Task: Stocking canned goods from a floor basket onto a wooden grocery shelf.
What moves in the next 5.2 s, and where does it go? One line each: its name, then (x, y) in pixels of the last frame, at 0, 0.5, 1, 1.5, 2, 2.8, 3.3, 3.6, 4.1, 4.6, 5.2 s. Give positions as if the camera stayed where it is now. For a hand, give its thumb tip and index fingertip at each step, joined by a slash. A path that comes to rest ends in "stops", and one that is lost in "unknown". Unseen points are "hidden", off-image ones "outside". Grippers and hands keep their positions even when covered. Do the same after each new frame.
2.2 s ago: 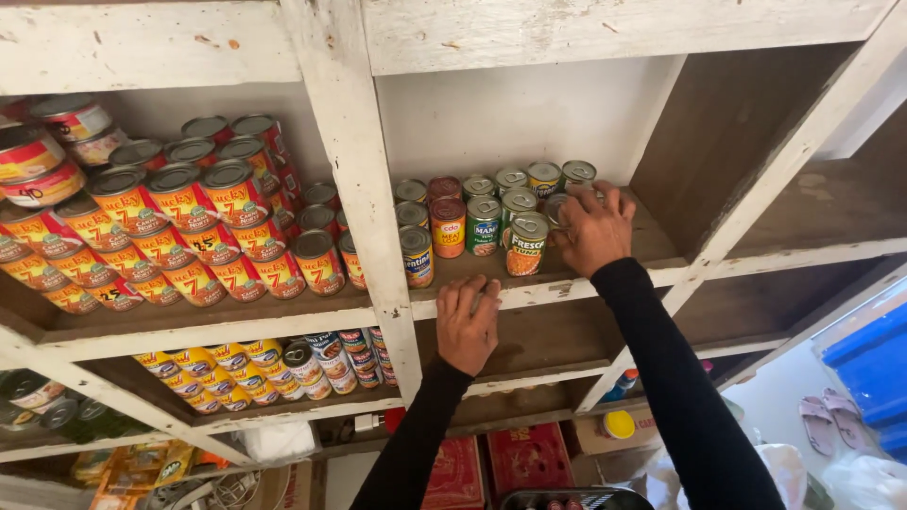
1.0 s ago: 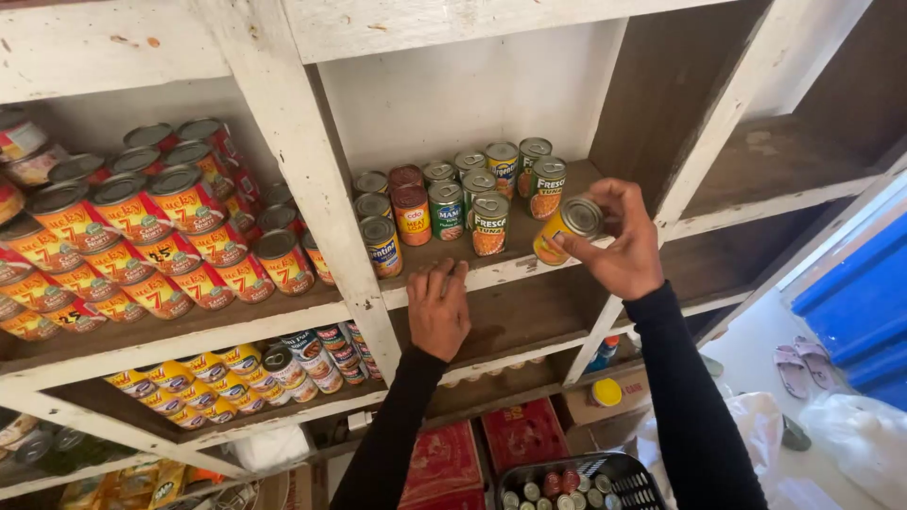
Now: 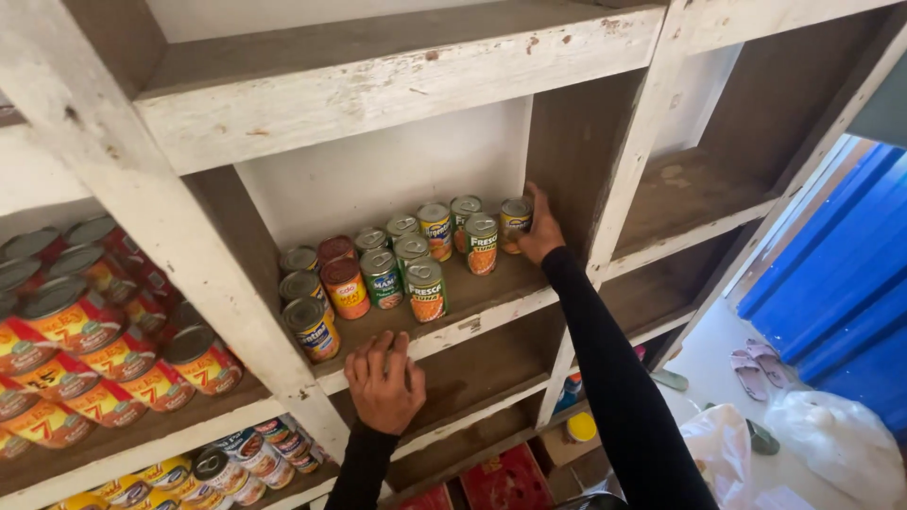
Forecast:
yellow Argentina can: (514, 225) (514, 221) (522, 224) (557, 264) (493, 269) (517, 254) (525, 264) (527, 271) (535, 282) (521, 303) hidden
green Fresca tuna can: (480, 244) (480, 244) (480, 244) (480, 244) (480, 244) (514, 220) (519, 235) stops
green Fresca tuna can: (465, 220) (465, 220) (465, 220) (465, 220) (473, 212) (506, 202) (501, 213) stops
yellow Argentina can: (435, 231) (435, 231) (435, 231) (435, 231) (435, 231) (435, 231) (435, 231) (445, 228) (470, 226) stops
left hand: (408, 360)/(401, 334) (413, 359)/(407, 330) (413, 365)/(408, 332) (415, 311)/(426, 276) (454, 218)/(486, 191) (491, 214)/(521, 204) (458, 227)/(457, 189) (444, 234)/(436, 209) (457, 229)/(449, 199) (393, 235)/(420, 215) (428, 234)/(403, 220)
right hand: (507, 230)/(530, 183) (500, 242)/(515, 206) (508, 237)/(525, 205) (534, 274)/(548, 252) (491, 293)/(488, 236) (519, 285)/(496, 238) (523, 294)/(510, 256) (523, 301)/(512, 258) (529, 309)/(524, 269) (500, 303)/(518, 253) (422, 327)/(460, 285)

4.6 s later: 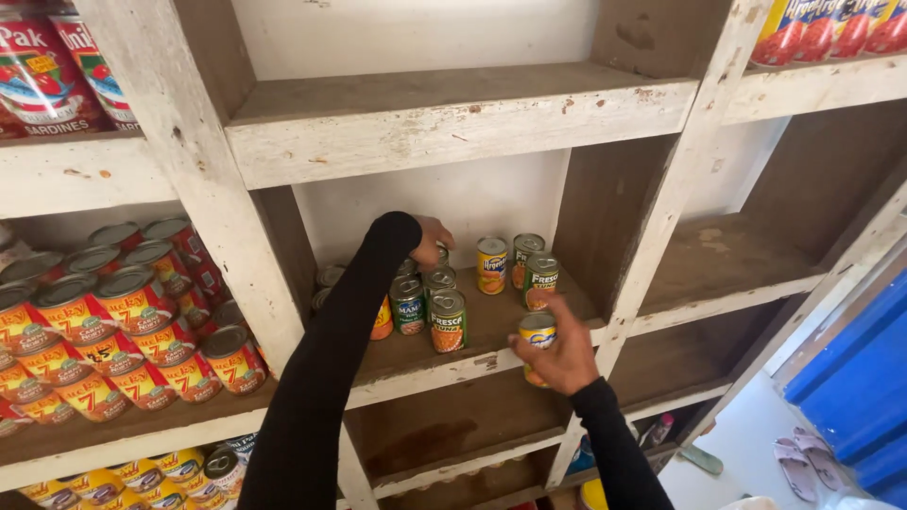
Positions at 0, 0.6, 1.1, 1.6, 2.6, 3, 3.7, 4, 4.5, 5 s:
yellow Argentina can: (537, 344) hidden hidden hidden hidden hidden hidden hidden (534, 356) (449, 277)
green Fresca tuna can: (437, 256) (439, 264) (462, 271) (462, 266) (462, 266) (462, 271) (463, 278) (465, 278) (467, 267) (467, 267)
green Fresca tuna can: (441, 286) (441, 286) (441, 286) (443, 286) (451, 308) (479, 299) (487, 281) stops
green Fresca tuna can: (448, 322) (448, 322) (448, 322) (446, 317) (495, 314) stops
left hand: (424, 265)/(451, 249) (456, 267)/(434, 252) (479, 266)/(462, 242) (432, 281)/(425, 265) (470, 292)/(449, 273) (497, 273)/(473, 265) (487, 253)/(459, 257) (488, 249)/(466, 254) (517, 312)/(521, 293) (461, 281)/(453, 241)
right hand: (517, 341)/(539, 295) (438, 354)/(480, 319) (483, 360)/(506, 331) (420, 334)/(473, 287) (484, 320)/(509, 284) (487, 321)/(507, 287) (487, 329)/(511, 305) (485, 326)/(510, 304) (582, 283)/(541, 269) (555, 273)/(538, 233)

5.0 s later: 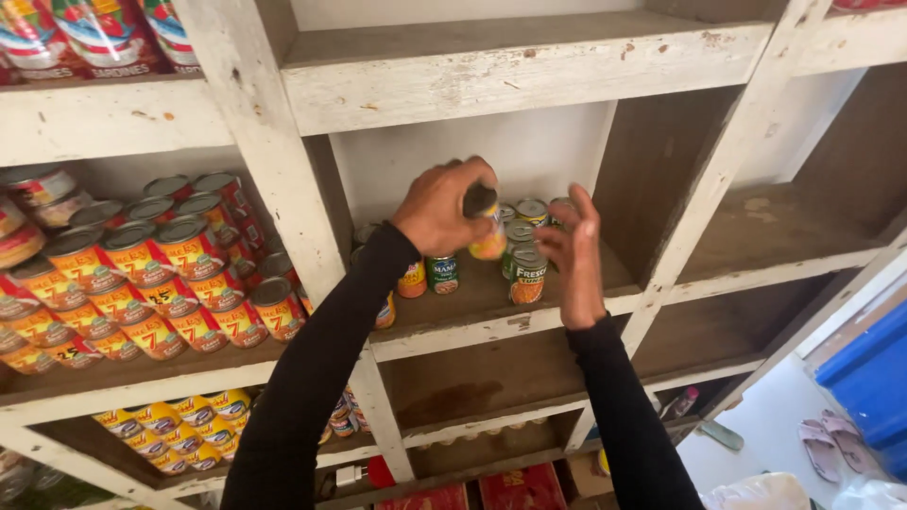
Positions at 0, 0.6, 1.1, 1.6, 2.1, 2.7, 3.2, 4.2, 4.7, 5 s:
yellow Argentina can: (485, 224) (470, 217) (470, 236) stops
left hand: (494, 231)/(488, 191) (470, 213)/(478, 187) (475, 216)/(478, 202) (458, 223)/(457, 207) (465, 218)/(462, 208) (544, 321)/(545, 296) (531, 196)/(538, 186) (508, 241)/(498, 236) (507, 240)/(488, 237) (508, 243)/(484, 243)
right hand: (591, 223)/(574, 186) (538, 304)/(560, 277) (535, 306)/(555, 287) (535, 307)/(554, 287) (534, 309)/(554, 290) (561, 309)/(576, 279) (562, 258)/(599, 223) (561, 235)/(527, 235) (551, 235)/(526, 236) (547, 238)/(529, 234)

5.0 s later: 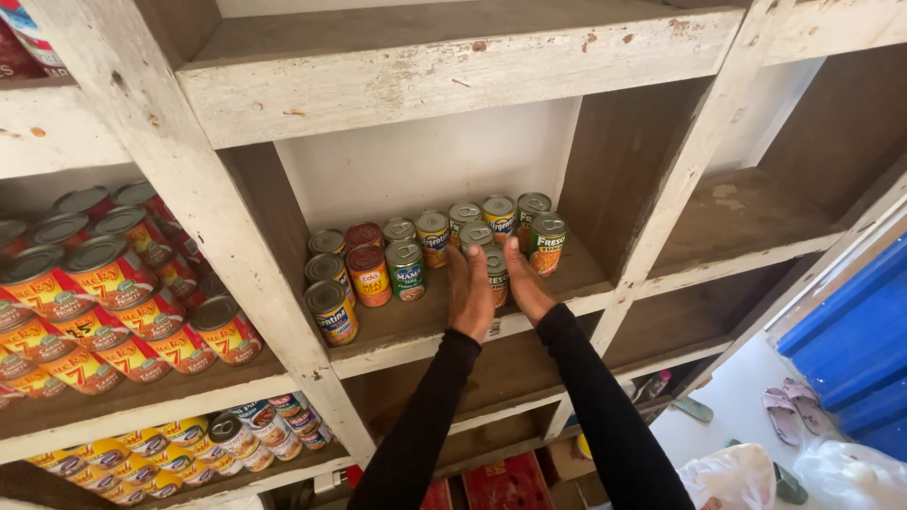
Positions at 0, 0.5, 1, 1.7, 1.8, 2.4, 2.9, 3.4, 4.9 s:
left hand: (473, 248)/(449, 246) (509, 203)/(502, 183) (488, 211)/(494, 195) (512, 231)/(520, 180) (517, 234)/(537, 185) (514, 223)/(544, 192) (546, 214)/(567, 164) outside outside
right hand: (514, 240)/(496, 235) (621, 232)/(590, 220) (603, 216)/(565, 215) (562, 225)/(559, 223) (533, 244)/(551, 220) (526, 256)/(545, 226) (571, 307)/(597, 260) outside outside

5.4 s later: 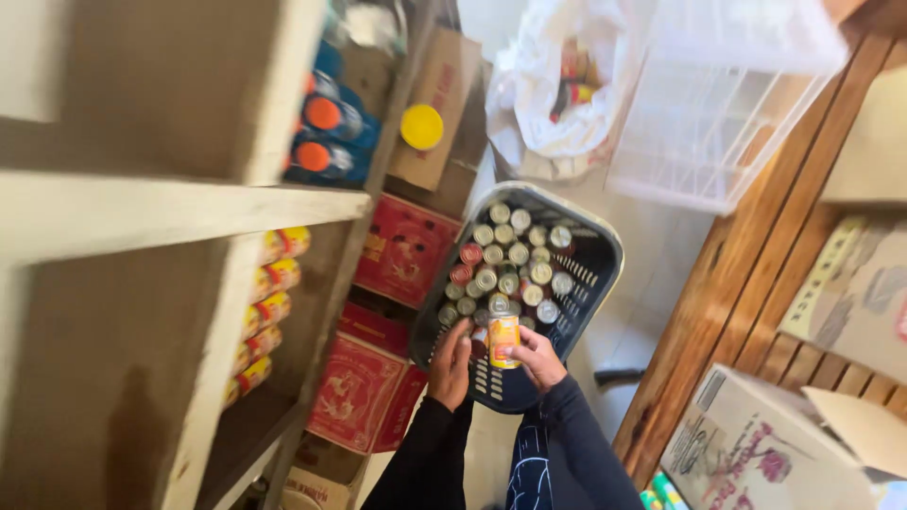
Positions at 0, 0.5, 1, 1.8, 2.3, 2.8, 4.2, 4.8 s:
yellow Argentina can: (503, 340) outside outside hidden hidden hidden hidden hidden
left hand: (466, 339)/(466, 321) outside/(396, 446) outside outside unknown
right hand: (501, 349)/(495, 330) (499, 339)/(427, 378) outside outside outside unknown

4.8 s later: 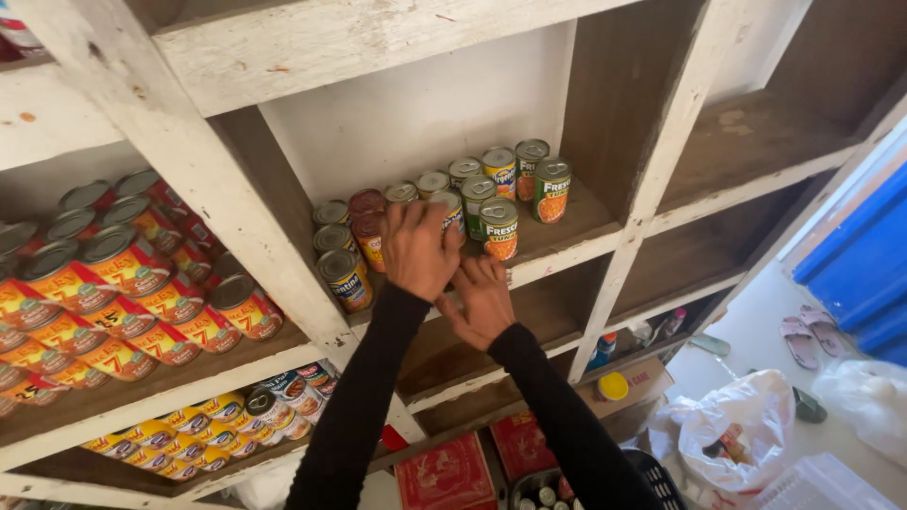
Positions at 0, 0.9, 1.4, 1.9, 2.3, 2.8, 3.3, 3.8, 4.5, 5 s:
green Fresca tuna can: (499, 229) (502, 227) (498, 227) (498, 228) (502, 228) (520, 230) hidden hidden hidden hidden
left hand: (453, 228)/(446, 213) (494, 263)/(482, 242) (502, 181)/(474, 167) (497, 187)/(476, 165) (506, 191)/(486, 165) (592, 331)/(598, 318) outside outside outside outside
right hand: (443, 297)/(446, 272) (506, 250)/(524, 203) (478, 246)/(512, 223) (481, 248)/(512, 227) (485, 250)/(518, 223) (599, 340)/(583, 320) outside outside outside outside

